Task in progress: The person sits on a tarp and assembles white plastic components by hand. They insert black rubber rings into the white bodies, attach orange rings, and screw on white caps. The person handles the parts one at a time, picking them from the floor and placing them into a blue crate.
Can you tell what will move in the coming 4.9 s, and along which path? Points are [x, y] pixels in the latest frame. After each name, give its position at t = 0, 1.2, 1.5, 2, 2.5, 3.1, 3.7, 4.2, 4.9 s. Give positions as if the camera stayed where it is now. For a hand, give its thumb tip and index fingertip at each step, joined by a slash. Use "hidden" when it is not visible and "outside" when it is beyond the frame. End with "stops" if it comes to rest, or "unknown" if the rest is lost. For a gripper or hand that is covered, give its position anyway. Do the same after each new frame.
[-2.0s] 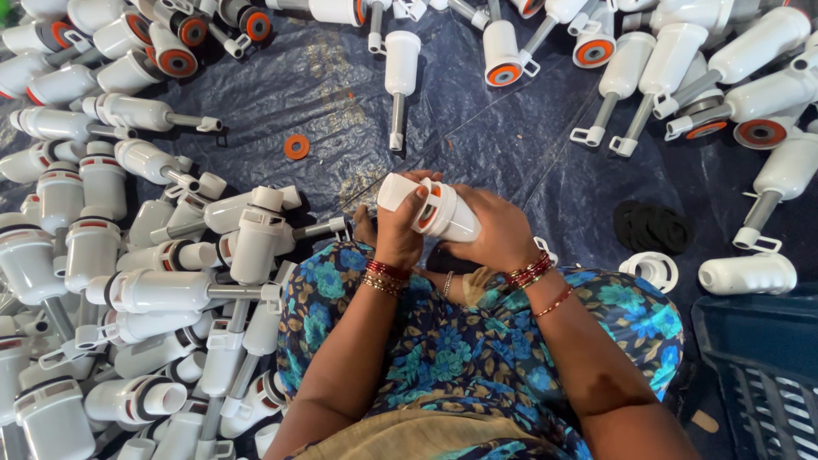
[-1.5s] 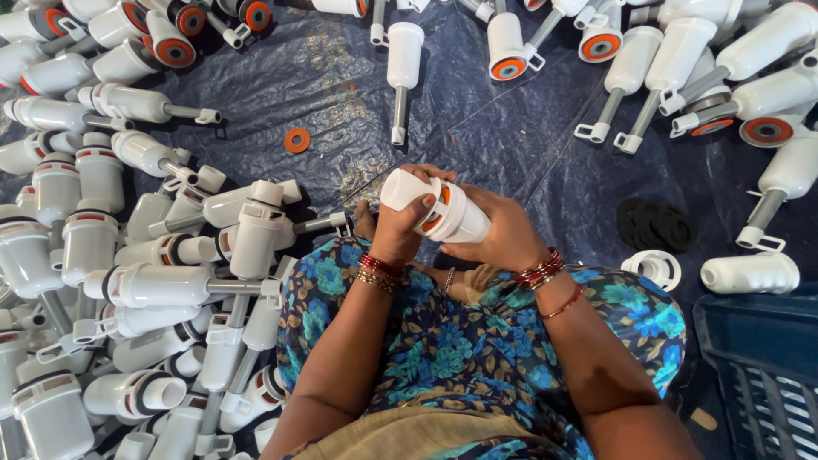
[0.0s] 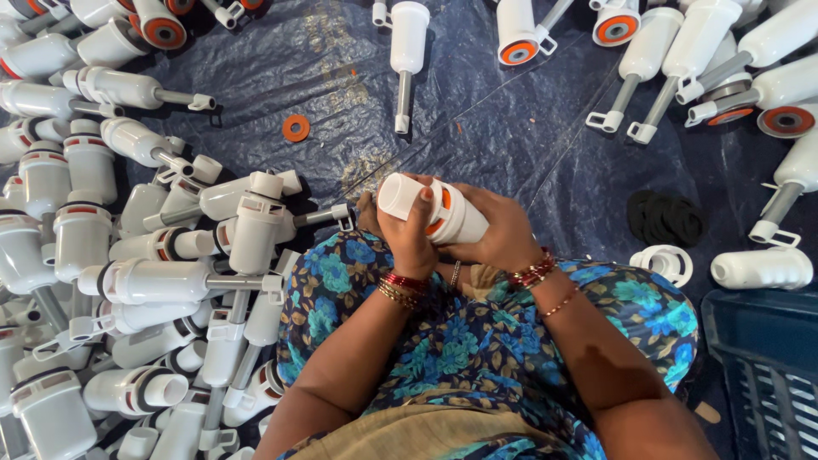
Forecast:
white flush valve with cap: [444, 212] [447, 207] [443, 198] [437, 209] [433, 200] [433, 229] [432, 208] [431, 188] [429, 192]
left hand: [425, 191]/[416, 181] [432, 195]/[416, 171] [430, 181]/[409, 160] [434, 198]/[427, 181] [429, 195]/[412, 166] [445, 250]/[443, 222] [437, 201]/[420, 177] [409, 158]/[401, 150] [419, 174]/[410, 163]
right hand: [442, 247]/[448, 185] [443, 243]/[452, 183] [445, 226]/[461, 172] [437, 253]/[438, 176] [433, 241]/[440, 176] [441, 280]/[422, 201] [427, 248]/[437, 188] [425, 224]/[452, 166] [424, 207]/[457, 172]

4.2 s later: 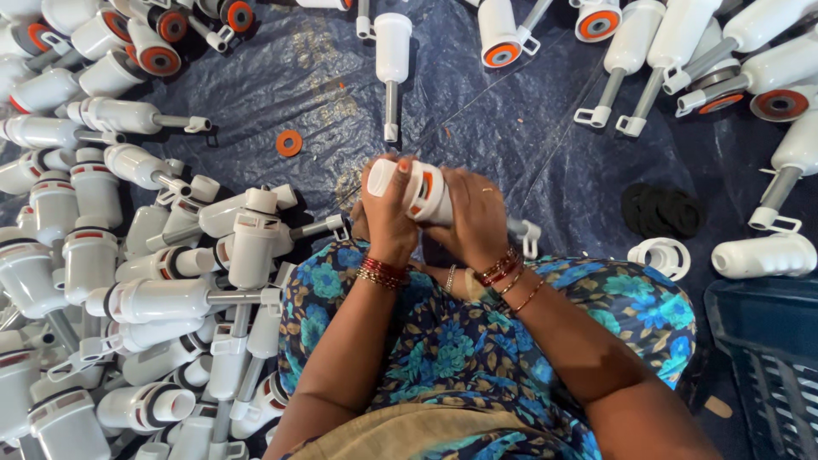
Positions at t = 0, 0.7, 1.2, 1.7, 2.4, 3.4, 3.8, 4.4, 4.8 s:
white flush valve with cap: [424, 193] [422, 196] [419, 213] [419, 215] [421, 207] [455, 198] [465, 194] [478, 200] [473, 198]
black rubber ring: hidden hidden hidden hidden hidden hidden hidden [486, 175] [477, 194]
left hand: [401, 164]/[393, 157] [411, 179]/[402, 170] [418, 205]/[406, 185] [411, 210]/[406, 182] [422, 192]/[409, 175] [476, 214]/[463, 176] [483, 211]/[471, 175] [462, 180]/[476, 163] [462, 190]/[476, 162]
right hand: [421, 228]/[443, 170] [418, 212]/[447, 175] [412, 234]/[433, 192] [417, 260]/[420, 198] [417, 233]/[437, 185] [659, 200]/[693, 206] [697, 165]/[704, 167] [503, 191]/[491, 175] [476, 211]/[485, 174]

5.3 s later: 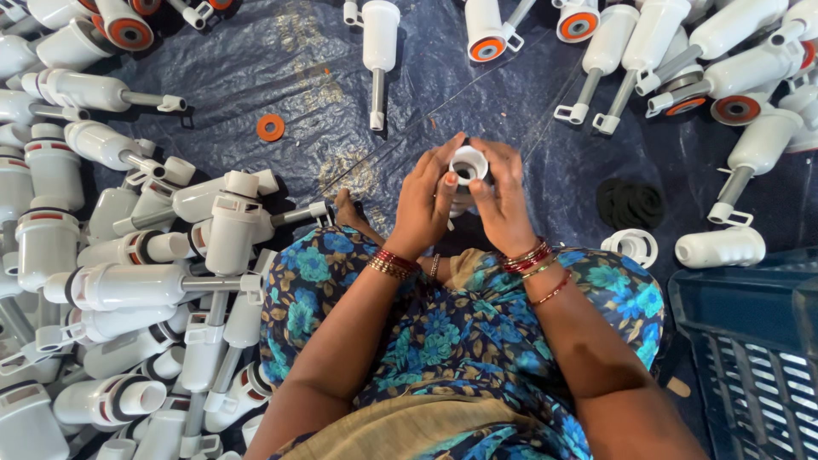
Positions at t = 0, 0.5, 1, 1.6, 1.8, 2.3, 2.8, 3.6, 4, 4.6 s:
white flush valve with cap: [467, 172] [467, 161] [467, 103] hidden hidden hidden hidden hidden hidden hidden
black rubber ring: [468, 167] [473, 145] [479, 118] hidden hidden hidden hidden hidden hidden hidden
white valve body with grey stem and orange seal: [606, 47] [606, 47] [606, 47] [610, 65] [601, 70] [514, 181] [463, 169] [419, 156] [448, 154] [451, 141]
white slotted threaded cap: [630, 247] [630, 247] [630, 247] [630, 247] [630, 247] [630, 247] [630, 247] [626, 247] [546, 162] [465, 179]
white valve body with grey stem: [651, 41] [651, 41] [651, 41] [651, 41] [642, 55] [626, 61] stops
left hand: [454, 173]/[460, 137] [452, 172]/[451, 141] [449, 213]/[435, 196] [478, 245]/[466, 224] [476, 229]/[466, 207] [462, 188]/[466, 149] [437, 162]/[409, 154] [409, 165]/[404, 157] [446, 164]/[445, 153] [454, 165]/[458, 147]
right hand: [471, 183]/[474, 144] [461, 181]/[475, 146] [448, 122]/[485, 94] [542, 153]/[572, 127] [578, 88]/[597, 91] [593, 160]/[588, 155] [537, 143]/[532, 142] [607, 215]/[631, 230] [564, 155]/[569, 143] [488, 184]/[487, 153]

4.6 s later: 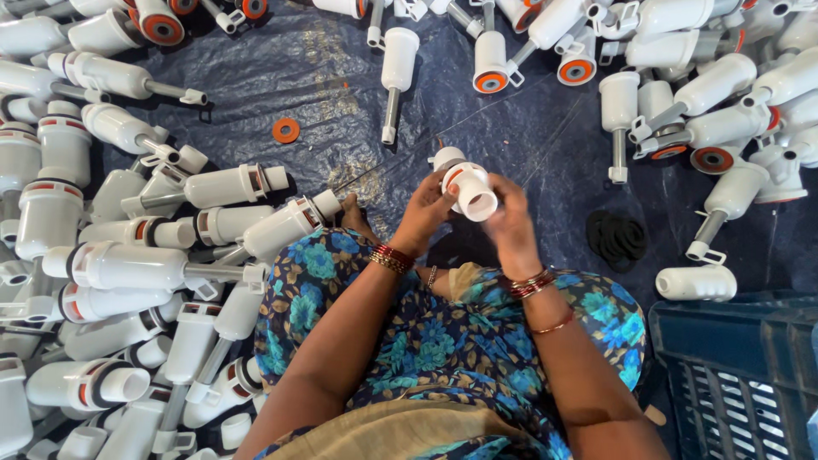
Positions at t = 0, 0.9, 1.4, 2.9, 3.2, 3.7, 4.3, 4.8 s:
white valve body with grey stem and orange seal: [451, 165] [460, 172] [464, 172] [463, 179] [466, 180] [466, 178] [471, 188] [472, 179]
white slotted threaded cap: [472, 192] [473, 213] [470, 225] [468, 244] [469, 240] [471, 247] [470, 251] [473, 241]
left hand: [454, 185]/[459, 171] [461, 194]/[460, 180] [468, 208]/[468, 186] [469, 228]/[469, 214] [472, 226]/[471, 210] [472, 231]/[472, 216] [471, 242]/[465, 223] [482, 239]/[478, 210]
right hand: [486, 206]/[486, 177] [486, 203]/[485, 189] [474, 210]/[483, 196] [468, 232]/[476, 215] [469, 227]/[477, 211] [472, 233]/[479, 217] [475, 241]/[477, 223] [478, 228]/[482, 207]

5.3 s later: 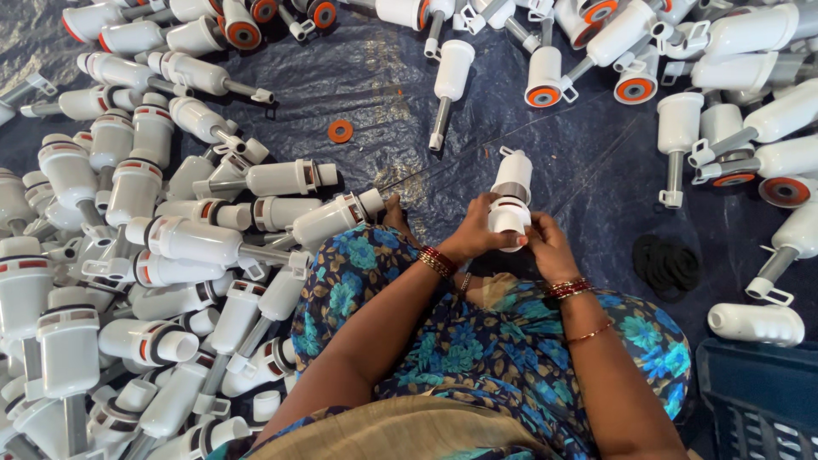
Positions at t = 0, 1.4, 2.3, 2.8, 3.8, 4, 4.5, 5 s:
white valve body with grey stem and orange seal: [513, 178] [514, 174] [537, 207] [529, 204] [497, 214] [498, 215] [481, 217] [484, 208]
white slotted threaded cap: [509, 224] [513, 212] [486, 200] [482, 184] [454, 190] [454, 191] [443, 191] [450, 181]
left hand: [525, 242]/[498, 195] [520, 227]/[500, 191] [452, 180]/[498, 185] [453, 172]/[492, 182] [457, 181]/[467, 177] [461, 180]/[473, 176] [455, 177]/[457, 172] [456, 180]/[453, 160]
right hand: [521, 224]/[518, 213] [526, 221]/[533, 210] [530, 239]/[557, 181] [519, 225]/[531, 177] [484, 238]/[501, 184] [485, 240]/[499, 189] [464, 245]/[484, 188] [466, 237]/[483, 183]

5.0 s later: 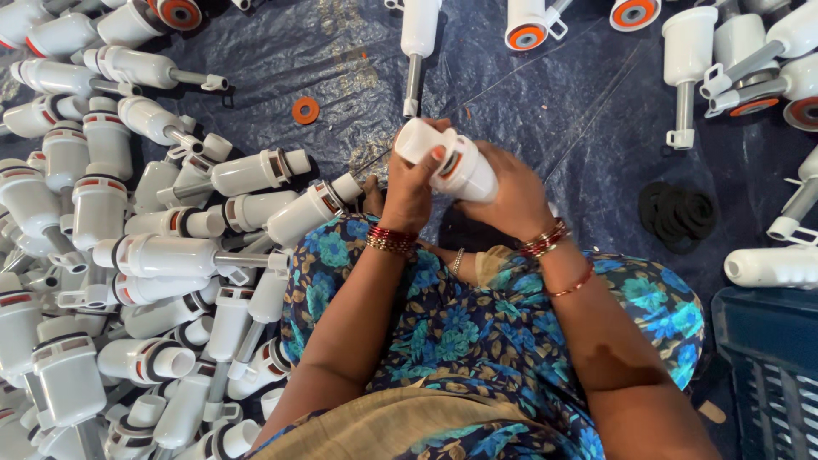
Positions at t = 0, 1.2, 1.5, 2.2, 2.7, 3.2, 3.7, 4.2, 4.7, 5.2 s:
white valve body with grey stem and orange seal: [473, 175] [473, 190] [470, 210] [467, 183] [451, 193] [415, 208] [379, 209] [392, 192] [394, 198] [396, 202]
white slotted threaded cap: [432, 151] [435, 162] [434, 187] [430, 171] [416, 181] [375, 186] [340, 188] [361, 173] [358, 181] [360, 192]
left hand: [437, 150]/[433, 126] [450, 169]/[438, 137] [445, 189]/[438, 165] [438, 159]/[427, 146] [435, 171]/[412, 154] [384, 168]/[366, 162] [369, 185]/[354, 162] [379, 154]/[354, 146] [382, 178]/[376, 175] [384, 193]/[366, 176]
right hand: [458, 208]/[470, 147] [453, 227]/[459, 163] [459, 248]/[448, 158] [455, 211]/[461, 149] [434, 215]/[445, 161] [394, 217]/[410, 173] [365, 241]/[370, 170] [369, 217]/[397, 155] [372, 219]/[391, 162] [374, 232]/[386, 160]

